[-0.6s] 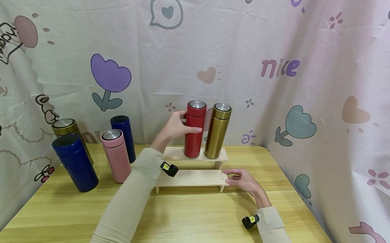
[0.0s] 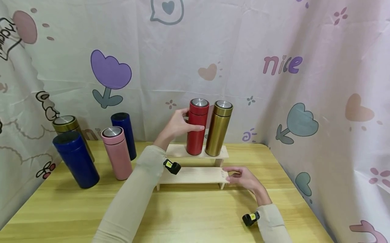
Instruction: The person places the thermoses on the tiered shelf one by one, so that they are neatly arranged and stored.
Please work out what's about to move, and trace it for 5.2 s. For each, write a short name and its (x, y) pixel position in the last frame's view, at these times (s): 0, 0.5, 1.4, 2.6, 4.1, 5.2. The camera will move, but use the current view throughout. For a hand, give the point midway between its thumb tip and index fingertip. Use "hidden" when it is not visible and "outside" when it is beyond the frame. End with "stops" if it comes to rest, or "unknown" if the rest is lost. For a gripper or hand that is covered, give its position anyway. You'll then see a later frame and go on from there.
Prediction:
left hand: (196, 118) (196, 119) (196, 119) (160, 128) (97, 136) (108, 148)

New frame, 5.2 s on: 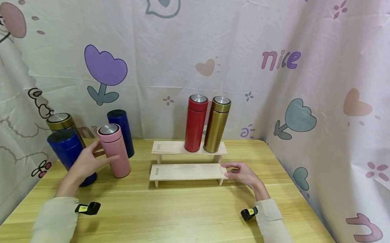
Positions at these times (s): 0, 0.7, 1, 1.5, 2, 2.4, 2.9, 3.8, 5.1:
pink thermos: (116, 151) (116, 150) (115, 151) (115, 150) (117, 148) (117, 146) (118, 143) (120, 137) (130, 125)
left hand: (105, 146) (108, 148) (107, 149) (107, 147) (108, 145) (108, 143) (109, 140) (113, 135) (123, 123)

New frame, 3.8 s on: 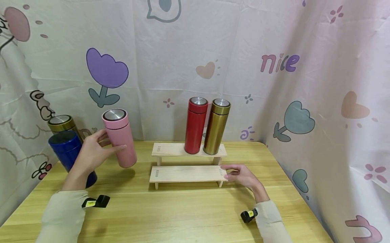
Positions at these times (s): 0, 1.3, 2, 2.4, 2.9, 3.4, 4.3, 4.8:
pink thermos: (121, 138) (131, 127) (142, 122) (148, 123) (154, 122) (160, 123) (167, 123) (169, 124)
left hand: (114, 137) (124, 125) (136, 122) (142, 122) (149, 121) (155, 121) (161, 122) (164, 122)

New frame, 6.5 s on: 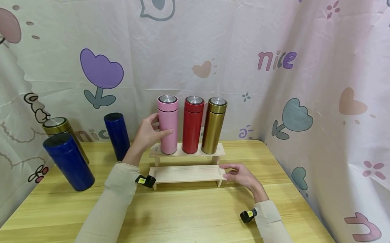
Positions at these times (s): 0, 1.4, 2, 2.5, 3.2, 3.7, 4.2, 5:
left hand: (162, 121) (137, 132) (106, 144) (83, 145) (47, 143) (40, 150) (52, 158) (64, 163)

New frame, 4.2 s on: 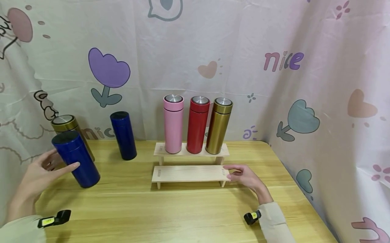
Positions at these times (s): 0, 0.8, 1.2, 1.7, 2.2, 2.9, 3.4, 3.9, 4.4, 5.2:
dark blue thermos: (77, 159) (78, 159) (77, 159) (77, 159) (80, 155) (89, 155) (101, 151) (112, 150) (120, 150) (137, 146)
left hand: (60, 155) (72, 160) (70, 161) (68, 162) (72, 158) (81, 156) (94, 152) (107, 149) (117, 149) (134, 148)

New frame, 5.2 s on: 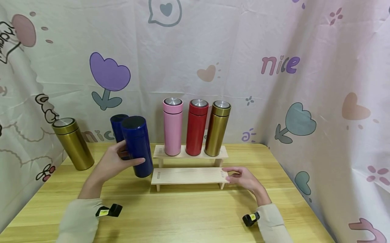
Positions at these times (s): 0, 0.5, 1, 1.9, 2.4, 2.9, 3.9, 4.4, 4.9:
dark blue thermos: (138, 146) (148, 147) (158, 149) (179, 149) (189, 150) (198, 151) (212, 153) (216, 153) (218, 153)
left hand: (134, 150) (145, 151) (155, 153) (175, 153) (186, 154) (193, 154) (209, 155) (213, 155) (215, 155)

